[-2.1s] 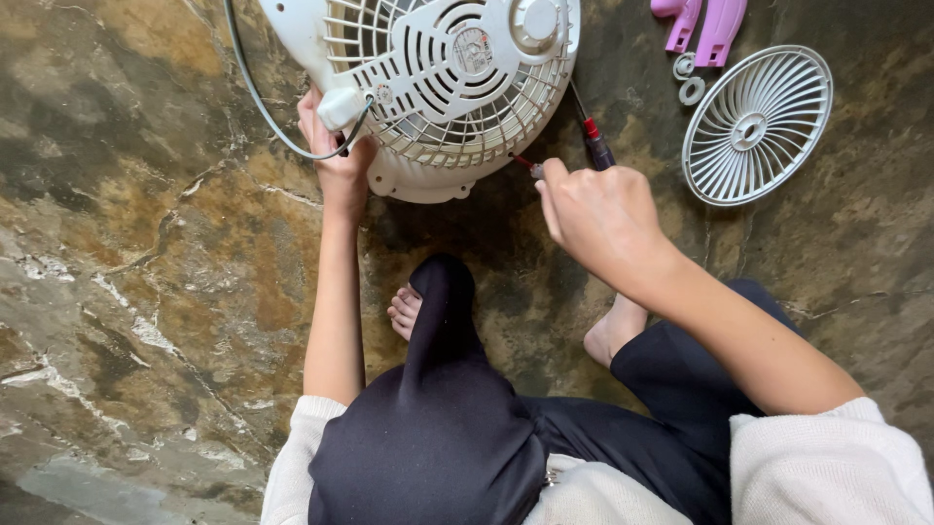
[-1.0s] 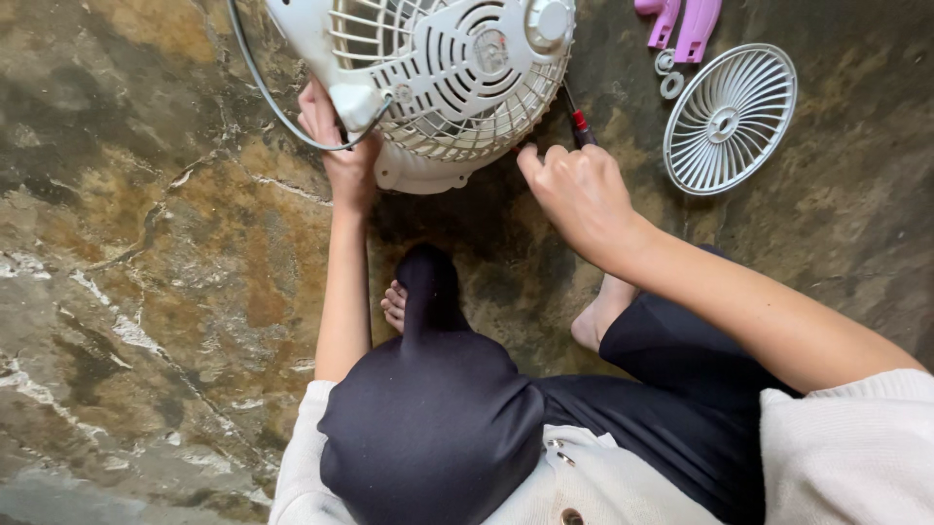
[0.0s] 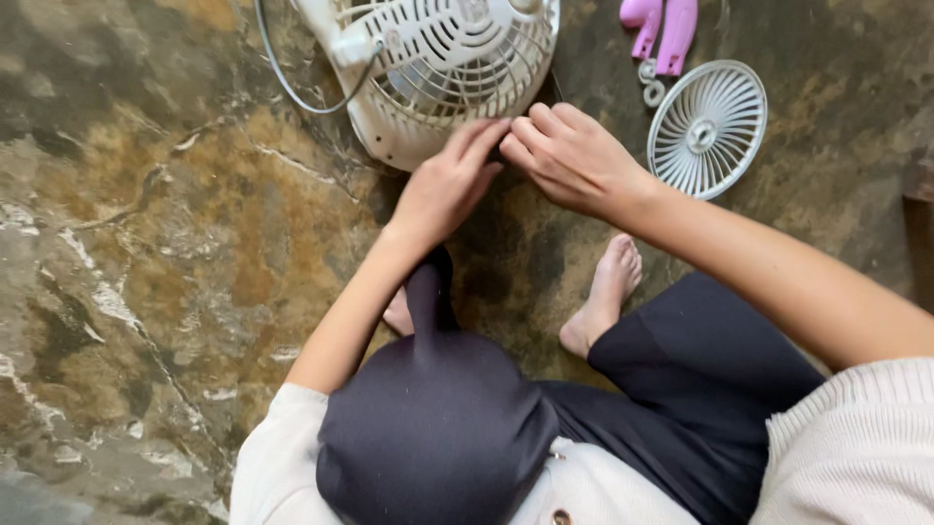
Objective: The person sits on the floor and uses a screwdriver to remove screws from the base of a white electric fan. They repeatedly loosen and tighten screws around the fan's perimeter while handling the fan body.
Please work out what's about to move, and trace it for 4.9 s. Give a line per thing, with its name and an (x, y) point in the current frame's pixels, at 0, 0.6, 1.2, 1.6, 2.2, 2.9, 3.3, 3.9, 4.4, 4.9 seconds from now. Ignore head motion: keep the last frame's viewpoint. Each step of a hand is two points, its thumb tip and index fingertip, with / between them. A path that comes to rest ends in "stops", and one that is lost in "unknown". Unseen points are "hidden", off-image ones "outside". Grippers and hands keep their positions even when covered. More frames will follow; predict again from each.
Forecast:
white electric fan: (438, 51) (441, 34) (436, 34) (425, 24) (437, 27) (434, 24) (442, 29) (438, 35) (440, 39) (433, 42)
small screwdriver with clear handle and red shaft: (514, 136) (535, 130) (536, 116) (524, 127) (519, 120) (531, 119) (529, 118) (541, 122) (527, 117) (592, 107)
left hand: (493, 173)/(496, 133) (509, 144)/(517, 127) (513, 137)/(522, 113) (507, 132)/(507, 119) (507, 139)/(502, 127) (498, 134)/(493, 113) (478, 137)/(489, 121) (475, 141)/(487, 129) stops
right hand: (527, 163)/(524, 149) (564, 124)/(541, 135) (552, 103)/(538, 129) (541, 118)/(539, 112) (525, 116)/(512, 126) (531, 127)/(559, 125) (547, 124)/(540, 115) (540, 131)/(565, 136) (555, 133)/(557, 126) (597, 122)/(604, 102)

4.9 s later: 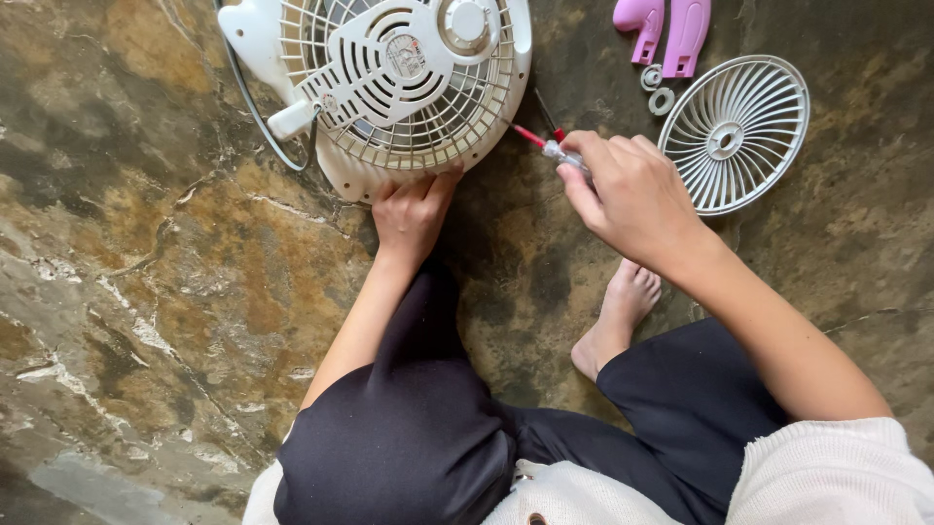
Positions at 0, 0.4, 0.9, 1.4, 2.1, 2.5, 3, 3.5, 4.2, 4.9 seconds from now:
white electric fan: (387, 76) (391, 79) (396, 85) (393, 85) (392, 87) (385, 83) (396, 99) (388, 95) (390, 98) (396, 97)
small screwdriver with clear handle and red shaft: (556, 152) (519, 166) (509, 159) (493, 166) (487, 160) (488, 160) (478, 182) (481, 162) (506, 178) (493, 177)
left hand: (448, 172)/(453, 161) (445, 173)/(453, 163) (439, 174)/(451, 164) (438, 176)/(451, 161) (435, 173)/(450, 163) (433, 177)/(447, 160) (436, 185)/(447, 166) (440, 181)/(437, 179) (437, 184)/(445, 177) (434, 180)/(445, 174)
right hand: (562, 170)/(569, 145) (526, 165)/(542, 168) (521, 140)/(539, 158) (493, 181)/(507, 173) (484, 161)/(513, 169) (506, 175)/(513, 171) (504, 196)/(486, 199) (519, 156)/(512, 136) (512, 186)/(534, 185) (495, 183)/(521, 188)

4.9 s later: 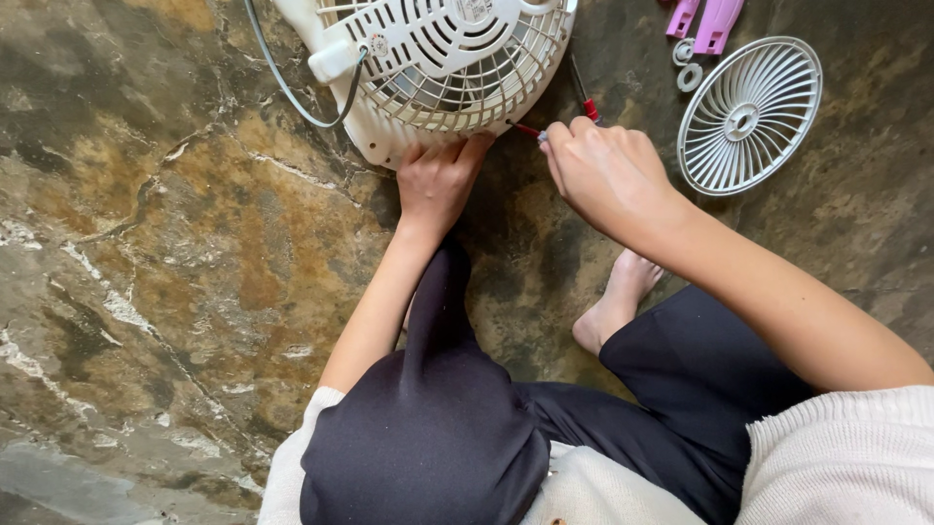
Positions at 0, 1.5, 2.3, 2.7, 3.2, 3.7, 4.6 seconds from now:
white electric fan: (438, 47) (416, 44) (427, 44) (428, 43) (430, 42) (431, 47) (442, 51)
small screwdriver with clear handle and red shaft: (543, 137) (502, 136) (564, 142) (558, 149) (558, 149) (533, 145) (534, 135)
left hand: (470, 141)/(483, 135) (465, 153)/(466, 148) (472, 153)/(476, 152) (472, 150)/(480, 146) (471, 150)/(484, 143) stops
right hand: (546, 143)/(571, 150) (524, 136)/(508, 125) (577, 154)/(600, 147) (571, 148)/(573, 139) (572, 142)/(565, 134) (528, 154)/(553, 155) (557, 153)/(549, 144)

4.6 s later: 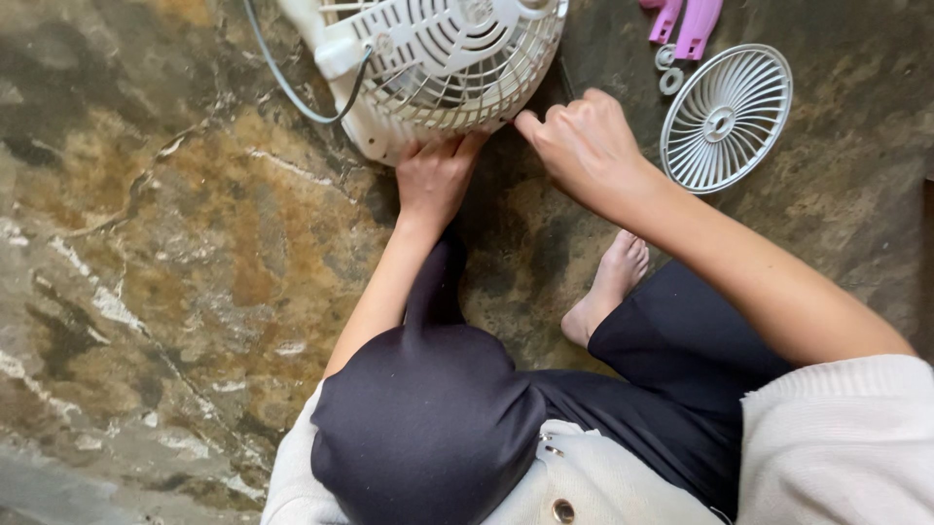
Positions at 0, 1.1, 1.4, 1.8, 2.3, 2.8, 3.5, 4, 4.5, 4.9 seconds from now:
white electric fan: (435, 47) (420, 21) (419, 22) (408, 11) (420, 5) outside outside outside (415, 2) outside
small screwdriver with clear handle and red shaft: (525, 125) (522, 135) (523, 124) (504, 144) (497, 117) (508, 140) (508, 160) (522, 125) (529, 126) (524, 109)
left hand: (460, 147)/(480, 130) (503, 128)/(494, 122) (502, 142)/(501, 114) (497, 120)/(481, 122) (494, 131)/(482, 91) (485, 147)/(487, 100) (490, 149)/(496, 110) (506, 123)/(494, 113) (512, 145)/(515, 120) (505, 120)/(486, 109)
right hand: (548, 144)/(541, 134) (557, 123)/(545, 157) (536, 121)/(537, 154) (517, 130)/(535, 119) (493, 104)/(480, 120) (517, 123)/(500, 138) (513, 145)/(508, 146) (529, 101)/(528, 91) (539, 109)/(533, 122) (501, 127)/(537, 135)

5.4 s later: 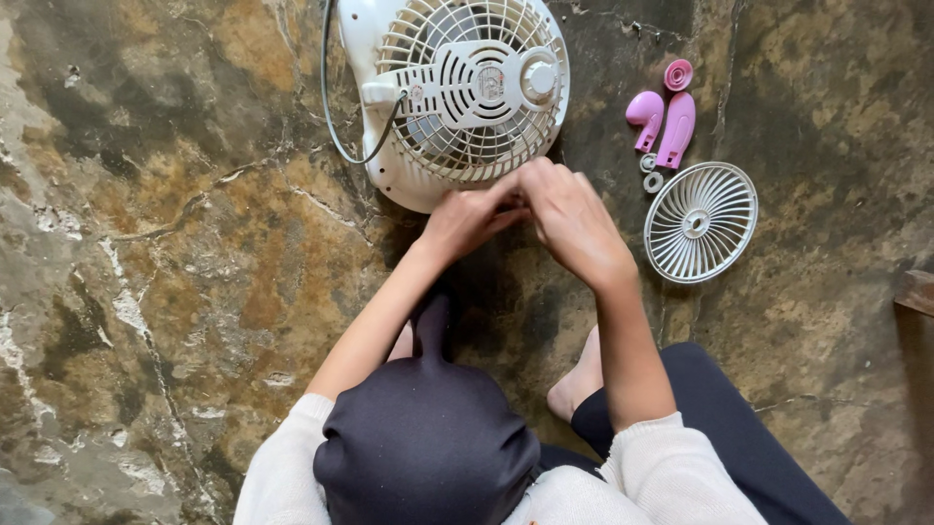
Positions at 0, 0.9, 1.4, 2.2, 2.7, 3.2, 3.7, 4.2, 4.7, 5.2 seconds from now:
white electric fan: (455, 93) (464, 98) (464, 97) (462, 109) (460, 114) (467, 114) (456, 115) stops
small screwdriver with clear handle and red shaft: (522, 194) (516, 200) (541, 221) (554, 202) (538, 204) (523, 199) (528, 209) (515, 192) (509, 201) (504, 193)
left hand: (519, 214)/(519, 175) (514, 202)/(495, 187) (473, 207)/(463, 197) (477, 208)/(479, 199) (476, 208)/(480, 199) (478, 204)/(477, 197) (490, 206)/(499, 190) (501, 198)/(489, 194) (482, 218)/(508, 189) (504, 190)/(481, 193)
right hand: (529, 200)/(523, 186) (512, 216)/(535, 204) (510, 227)/(513, 210) (557, 179)/(560, 209) (534, 183)/(543, 210) (506, 181)/(523, 193) (504, 204)/(523, 196) (515, 201)/(525, 189) (526, 230)/(506, 221) (500, 192)/(526, 195)

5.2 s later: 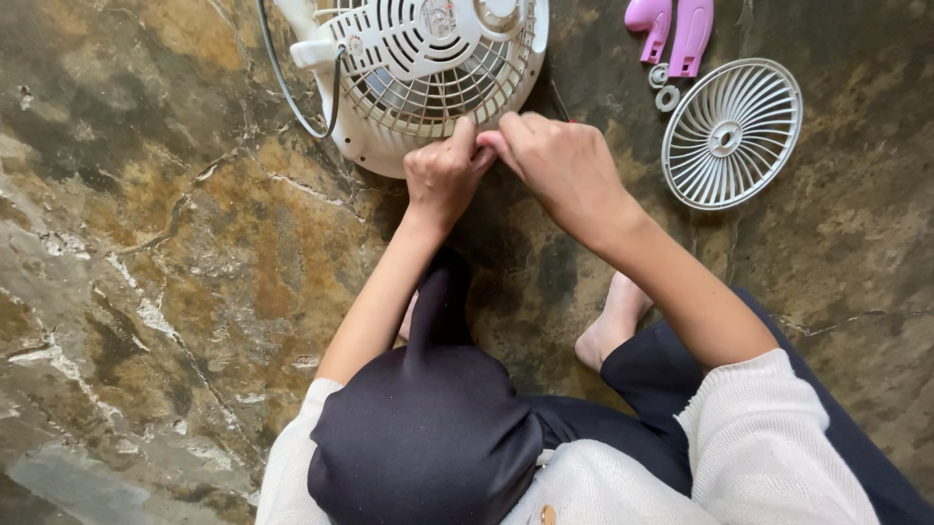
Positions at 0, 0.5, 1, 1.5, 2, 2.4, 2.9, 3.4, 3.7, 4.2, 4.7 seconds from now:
small screwdriver with clear handle and red shaft: (489, 143) (496, 142) (491, 143) (491, 129) (490, 140) (485, 140) (475, 139) (476, 136) (478, 142) (488, 137) (521, 135)
left hand: (495, 135)/(469, 144) (499, 178)/(489, 129) (472, 147)/(475, 128) (473, 153)/(484, 102) (482, 153)/(469, 136) (475, 162)/(478, 124) (477, 152)/(463, 124) (482, 143)/(463, 131) (454, 162)/(438, 137) (286, 36)/(302, 20) (280, 21)/outside
right hand: (483, 144)/(515, 141) (508, 153)/(524, 146) (522, 169)/(498, 156) (521, 160)/(502, 146) (501, 175)/(492, 120) (521, 160)/(497, 142) (499, 154)/(500, 142) (488, 171)/(486, 139) (510, 161)/(476, 137) (524, 154)/(486, 130) (559, 155)/(550, 142)

